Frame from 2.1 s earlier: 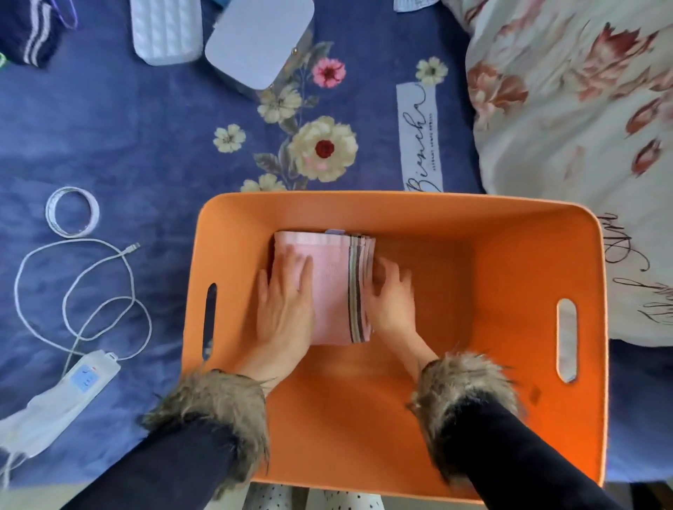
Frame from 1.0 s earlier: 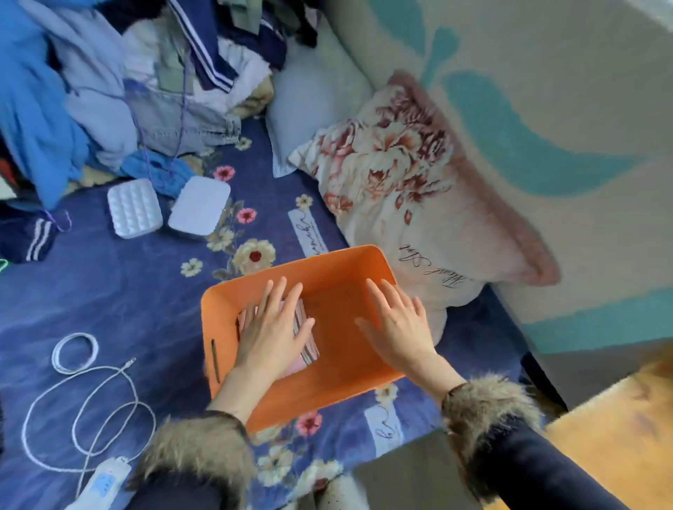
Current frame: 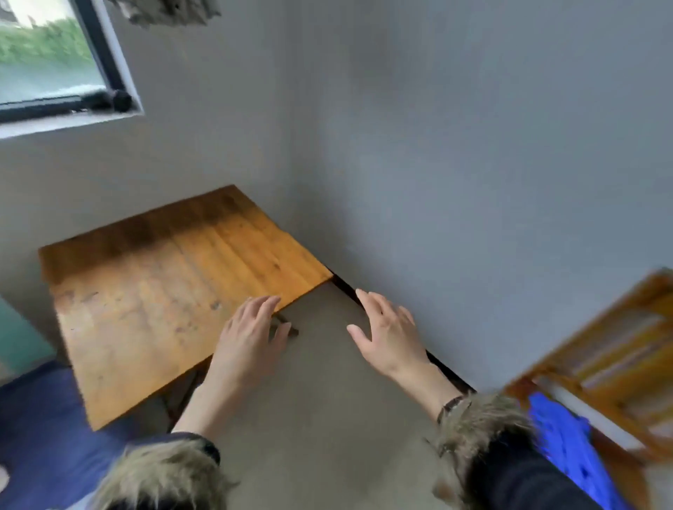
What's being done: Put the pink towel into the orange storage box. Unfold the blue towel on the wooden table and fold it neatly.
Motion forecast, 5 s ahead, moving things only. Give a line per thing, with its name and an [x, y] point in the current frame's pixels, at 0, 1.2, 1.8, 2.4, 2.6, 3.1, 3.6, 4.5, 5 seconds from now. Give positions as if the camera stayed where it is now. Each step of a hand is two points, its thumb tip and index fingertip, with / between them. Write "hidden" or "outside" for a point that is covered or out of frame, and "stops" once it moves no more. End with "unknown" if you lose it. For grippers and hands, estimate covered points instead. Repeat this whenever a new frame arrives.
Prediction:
blue microfiber towel: [566, 442] [566, 442] [590, 462] outside outside outside [481, 282] [178, 326] [156, 273]
left hand: [288, 319]/[278, 291] [595, 431]/[606, 425] [603, 443]/[597, 441] outside outside outside [440, 236]/[454, 236] [131, 258]/[133, 258] [116, 191]/[118, 192]
right hand: [348, 321]/[358, 284] [643, 470]/[645, 468] [626, 479]/[626, 485] outside outside outside [558, 221]/[564, 236] [252, 207]/[259, 220] [143, 235]/[143, 237]

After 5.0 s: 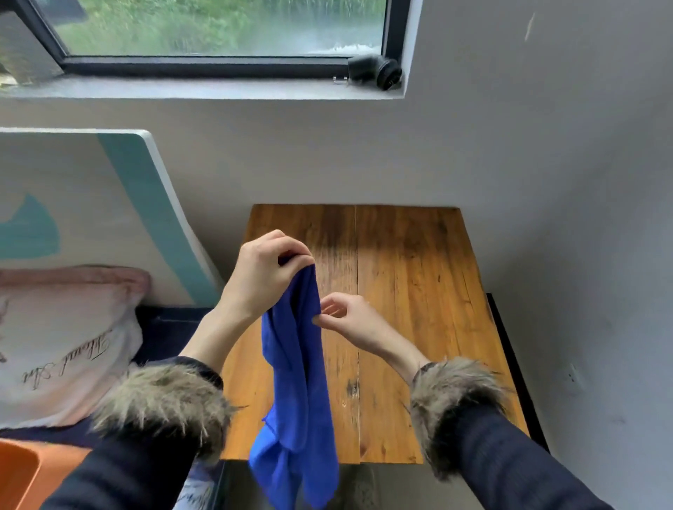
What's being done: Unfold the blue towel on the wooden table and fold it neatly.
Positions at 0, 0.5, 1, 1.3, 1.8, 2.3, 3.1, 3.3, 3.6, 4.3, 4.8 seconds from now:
blue microfiber towel: [296, 384] [311, 316] [342, 284] [340, 291] [359, 302] [367, 294] [345, 295] [343, 295] [338, 300] [339, 303] [343, 307]
left hand: [306, 255]/[307, 257] [263, 207]/[266, 208] [287, 208]/[292, 207] [317, 290]/[319, 274] [336, 323]/[337, 297] [277, 299]/[266, 283] [275, 319]/[268, 308] [271, 318]/[261, 297] [258, 333]/[253, 304] [275, 350]/[274, 312] [365, 352]/[370, 327]
right hand: [310, 316]/[311, 312] [358, 284]/[360, 292] [387, 232]/[388, 238] [358, 292]/[371, 280] [381, 321]/[390, 284] [325, 307]/[331, 284] [317, 324]/[318, 311] [308, 346]/[311, 332] [305, 351]/[308, 349] [322, 352]/[325, 307] [411, 342]/[421, 320]

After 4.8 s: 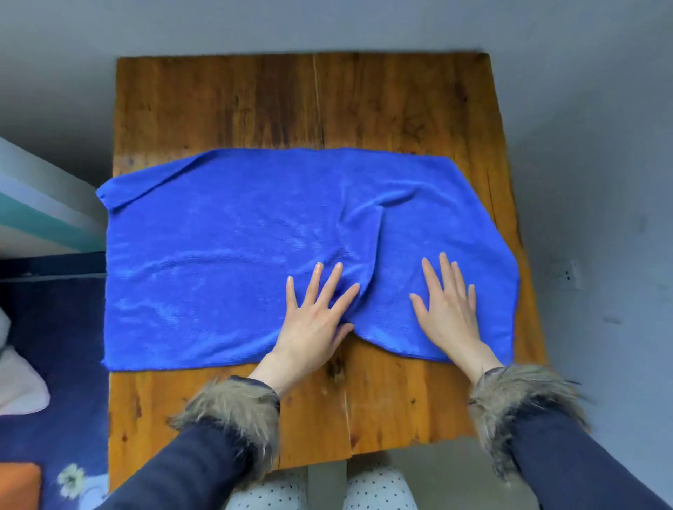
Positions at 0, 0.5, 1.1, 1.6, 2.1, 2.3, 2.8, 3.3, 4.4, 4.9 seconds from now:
blue microfiber towel: [310, 252] [332, 263] [360, 253] [327, 261] [313, 261] [312, 264] [242, 276] [242, 276] [356, 309] [361, 308]
left hand: [351, 321]/[355, 281] [427, 329]/[435, 293] [450, 242]/[449, 233] [446, 265]/[436, 254] [436, 271]/[434, 262] [418, 262]/[420, 261] [205, 239]/[217, 240] [218, 293]/[178, 270] [286, 288]/[275, 273] [291, 289]/[292, 252]
right hand: [413, 294]/[428, 259] [483, 293]/[482, 269] [524, 226]/[517, 218] [482, 225]/[477, 225] [480, 229]/[478, 222] [462, 221]/[462, 214] [259, 166]/[260, 166] [279, 227]/[278, 191] [381, 277]/[404, 262] [417, 253]/[418, 252]

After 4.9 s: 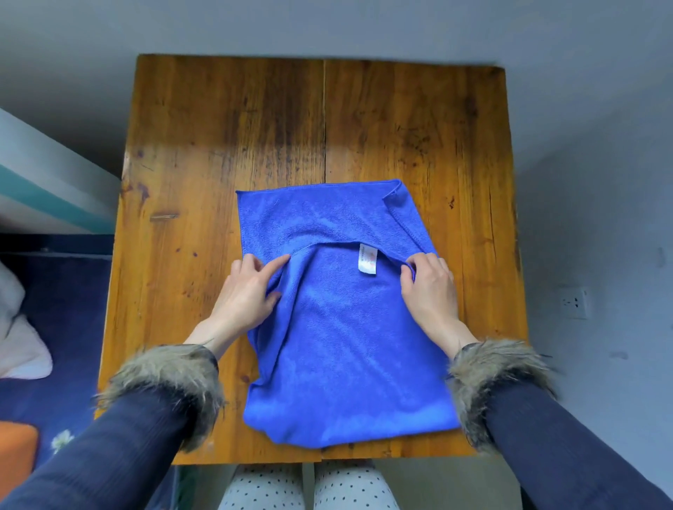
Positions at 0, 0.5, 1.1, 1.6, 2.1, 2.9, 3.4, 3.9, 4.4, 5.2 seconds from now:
blue microfiber towel: [345, 315] [350, 311] [345, 311] [348, 319] [346, 309] [347, 301] [345, 282] [307, 121] [277, 116] outside
left hand: [278, 290]/[284, 254] [293, 281]/[281, 277] [286, 276]/[268, 273] [252, 270]/[240, 275] [239, 217]/[243, 223] [262, 202]/[258, 201] [229, 178]/[225, 181] outside unknown
right hand: [407, 266]/[408, 265] [400, 229]/[413, 212] [396, 265]/[402, 245] [451, 255]/[446, 258] [465, 203]/[455, 202] [418, 186]/[416, 185] [453, 155]/[447, 157] outside unknown

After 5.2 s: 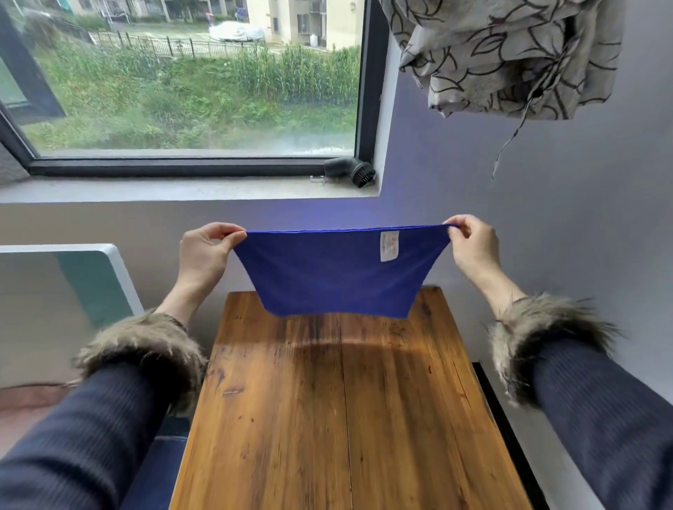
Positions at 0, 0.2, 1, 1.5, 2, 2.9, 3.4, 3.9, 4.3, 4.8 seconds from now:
blue microfiber towel: [342, 270] [346, 301] [345, 434] [347, 443] [345, 441] [345, 441] [345, 441] [345, 441] [346, 442] [351, 453]
left hand: [243, 232]/[244, 231] [250, 303]/[251, 298] outside outside [265, 405]/[265, 405] [296, 376]/[297, 358] [276, 411]/[273, 390] outside outside outside
right hand: [453, 229]/[442, 226] [446, 286]/[435, 286] outside outside [336, 404]/[338, 378] [317, 388]/[323, 367] [373, 432]/[376, 407] outside outside outside

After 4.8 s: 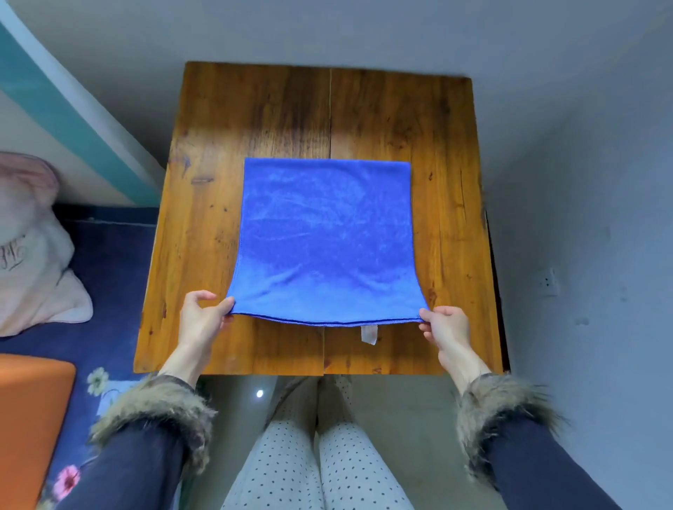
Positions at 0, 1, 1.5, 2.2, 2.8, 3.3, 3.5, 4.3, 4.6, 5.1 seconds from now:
blue microfiber towel: [327, 244] [324, 193] [326, 199] [325, 193] [325, 193] [325, 193] [325, 194] [329, 179] [364, 179] [374, 194]
left hand: [232, 296]/[219, 295] [241, 153]/[247, 154] [249, 157]/[248, 160] [298, 215]/[297, 193] [294, 177]/[294, 156] [246, 198]/[236, 201] [247, 199]/[241, 203] [267, 175]/[271, 166] [348, 162]/[347, 149] [400, 195]/[397, 185]
right hand: [421, 310]/[427, 309] [412, 163]/[406, 161] [402, 163]/[402, 164] [368, 210]/[375, 191] [375, 178]/[383, 156] [302, 215]/[307, 190] [302, 217]/[308, 194] [340, 209]/[337, 200] [410, 219]/[405, 213] [419, 220]/[408, 217]

